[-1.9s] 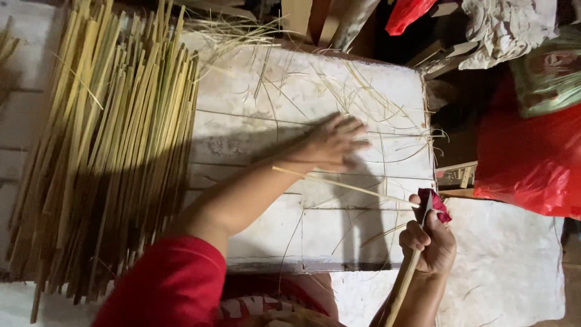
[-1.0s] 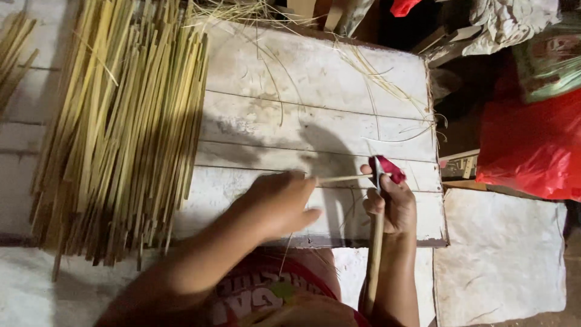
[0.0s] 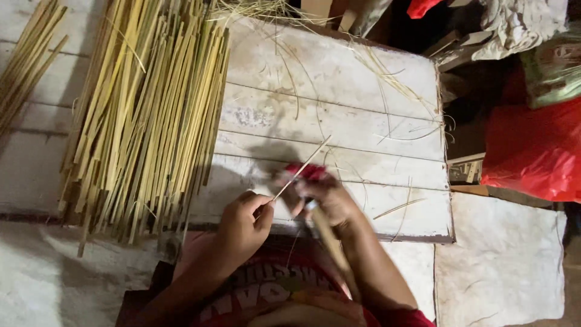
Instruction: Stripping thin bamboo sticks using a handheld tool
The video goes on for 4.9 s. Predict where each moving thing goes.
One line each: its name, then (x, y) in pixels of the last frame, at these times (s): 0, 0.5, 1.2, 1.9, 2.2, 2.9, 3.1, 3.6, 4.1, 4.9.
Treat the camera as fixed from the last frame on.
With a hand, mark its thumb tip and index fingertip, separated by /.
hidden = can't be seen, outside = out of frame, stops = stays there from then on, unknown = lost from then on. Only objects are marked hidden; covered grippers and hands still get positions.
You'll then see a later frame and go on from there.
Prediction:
knife with long wooden handle: (326, 234) (338, 227) (346, 208) (355, 206) (344, 209) (312, 240) (347, 211) (320, 232) (332, 220) (323, 235)
thin bamboo stick: (283, 189) (282, 189) (284, 183) (276, 192) (277, 199) (271, 201) (273, 203) (268, 198) (261, 203) (259, 201)
left hand: (271, 204)/(273, 203) (268, 205)/(271, 205) (265, 203)/(273, 195) (256, 213)/(264, 204) (258, 219)/(270, 213) (255, 220)/(266, 211) (255, 222)/(271, 221) (247, 218)/(258, 210) (255, 209)/(261, 208) (256, 209)/(257, 208)
right hand: (292, 184)/(282, 172) (307, 172)/(294, 160) (327, 149)/(314, 138) (340, 150)/(327, 132) (327, 155)/(311, 145) (280, 205)/(264, 192) (327, 153)/(316, 141) (293, 186)/(280, 177) (308, 157)/(300, 162) (301, 183)/(294, 182)

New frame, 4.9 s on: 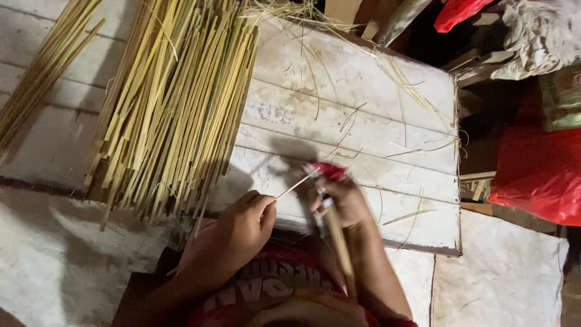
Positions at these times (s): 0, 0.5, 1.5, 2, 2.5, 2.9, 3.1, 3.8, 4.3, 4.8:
knife with long wooden handle: (336, 236) (367, 224) (342, 193) (213, 161) (262, 180) (337, 216) (337, 221) (334, 231) (337, 240) (344, 240)
thin bamboo stick: hidden hidden hidden hidden hidden hidden hidden hidden (141, 78) (271, 197)
left hand: (273, 205)/(274, 204) (253, 225)/(257, 221) (95, 207)/(98, 197) (13, 127)/outside (26, 106)/outside (123, 44)/(102, 56) (183, 33)/(154, 43) (161, 84)/(147, 84) (138, 73)/(139, 83) (251, 204)/(256, 198)
right hand: (318, 183)/(311, 183) (358, 171)/(349, 155) (324, 129)/(315, 109) (131, 91)/(115, 76) (227, 124)/(207, 106) (326, 170)/(315, 156) (325, 175)/(314, 159) (320, 185)/(310, 175) (324, 190)/(314, 177) (335, 184)/(326, 177)

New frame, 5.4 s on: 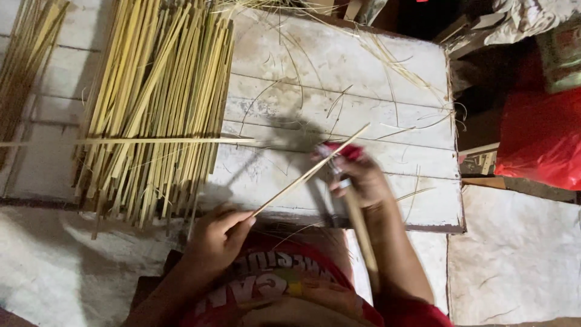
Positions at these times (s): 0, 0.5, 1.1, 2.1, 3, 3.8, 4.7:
knife with long wooden handle: (357, 223) (325, 237) (328, 236) (332, 240) (390, 212) (338, 236) (362, 214)
thin bamboo stick: (286, 190) (295, 181) (293, 186) (291, 186) (292, 192) (293, 188) (288, 185)
left hand: (252, 221)/(254, 213) (262, 212)/(267, 206) (262, 215)/(271, 211) (262, 219)/(265, 212) (254, 221)/(254, 214) (269, 213)/(274, 209) (261, 208)/(264, 204)
right hand: (336, 164)/(323, 148) (297, 193)/(286, 188) (301, 193)/(284, 190) (318, 185)/(309, 178) (379, 138)/(369, 126) (310, 190)/(295, 178) (349, 146)/(330, 141)

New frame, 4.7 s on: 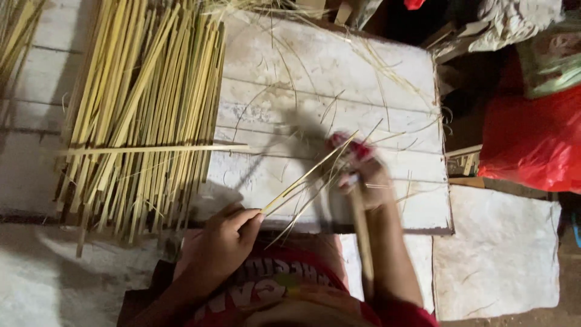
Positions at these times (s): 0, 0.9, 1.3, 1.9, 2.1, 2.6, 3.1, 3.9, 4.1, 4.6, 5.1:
knife with long wooden handle: (360, 218) (380, 210) (329, 234) (359, 219) (325, 236) (327, 233) (333, 232) (319, 238) (321, 241) (366, 222) (351, 229)
thin bamboo stick: (286, 191) (283, 197) (285, 186) (281, 193) (281, 189) (281, 186) (276, 196) (259, 211) (262, 215) (221, 123) (223, 168)
left hand: (259, 216)/(261, 210) (251, 221)/(251, 217) (257, 214)/(257, 208) (251, 218)/(252, 214) (257, 214)/(258, 208) (256, 212)/(255, 206) (257, 221)/(257, 204) (260, 217)/(262, 215) (262, 218)/(269, 219) (217, 153)/(246, 145) (230, 171)/(238, 160)
right hand: (346, 150)/(327, 145) (368, 145)/(357, 131) (305, 187)/(289, 176) (336, 164)/(322, 150) (302, 187)/(295, 174) (302, 184)/(292, 167) (304, 187)/(294, 171) (298, 190)/(289, 184) (299, 197)/(283, 180) (363, 170)/(353, 149) (361, 164)/(327, 156)

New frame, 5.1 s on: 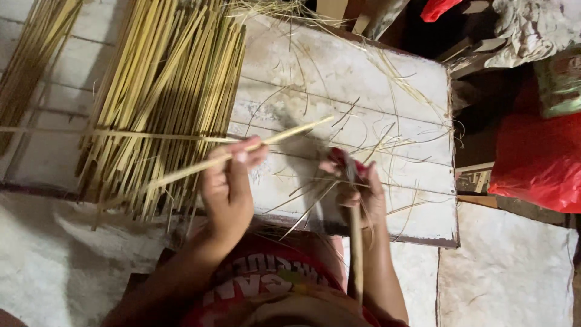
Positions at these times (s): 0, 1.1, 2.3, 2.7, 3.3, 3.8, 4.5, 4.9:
knife with long wooden handle: (355, 227) (366, 212) (366, 210) (378, 206) (389, 199) (382, 199) (332, 238) (317, 245)
thin bamboo stick: (238, 153) (293, 189) (286, 187) (282, 193) (290, 193) (285, 195) (287, 200) (269, 207)
left hand: (244, 157)/(252, 147) (269, 212)/(270, 208) (264, 211)/(270, 211) (260, 213)/(266, 215) (264, 214)/(272, 215) (261, 214)/(274, 206) (262, 219)/(274, 215) (266, 211)/(270, 205)
right hand: (370, 165)/(336, 154) (362, 149)/(356, 141) (361, 150)/(335, 153) (370, 142)/(361, 127) (390, 135)/(384, 127) (374, 139)/(365, 129) (310, 196)/(298, 190) (292, 202)/(287, 206)

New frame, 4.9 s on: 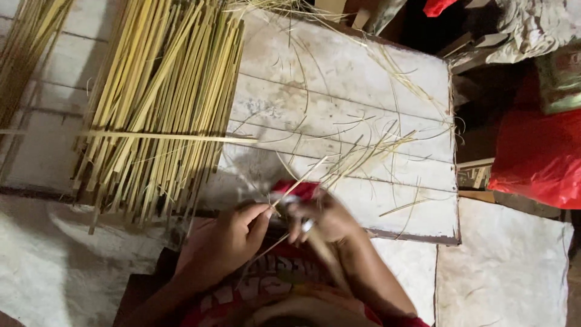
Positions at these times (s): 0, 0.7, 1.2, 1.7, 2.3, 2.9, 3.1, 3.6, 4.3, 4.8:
knife with long wooden handle: (320, 247) (325, 241) (310, 246) (316, 240) (359, 220) (372, 227) (377, 234) (390, 227) (397, 207) (355, 227)
thin bamboo stick: (271, 209) (264, 209) (260, 206) (253, 204) (258, 201) (308, 174) (309, 71) (350, 172) (319, 178) (313, 186)
left hand: (268, 214)/(271, 207) (269, 206)/(271, 205) (269, 197)/(269, 201) (269, 198)/(267, 201) (268, 197)/(263, 202) (296, 179)/(289, 177) (307, 136)/(303, 127) (286, 202)/(291, 195) (260, 215)/(261, 218) (274, 214)/(274, 222)
right hand: (294, 203)/(289, 207) (306, 197)/(294, 175) (294, 200)/(288, 197) (297, 193)/(287, 183) (344, 164)/(336, 154) (373, 176)/(366, 150) (388, 183)/(373, 156) (395, 167)/(383, 154) (396, 153)/(376, 151) (339, 175)/(331, 172)

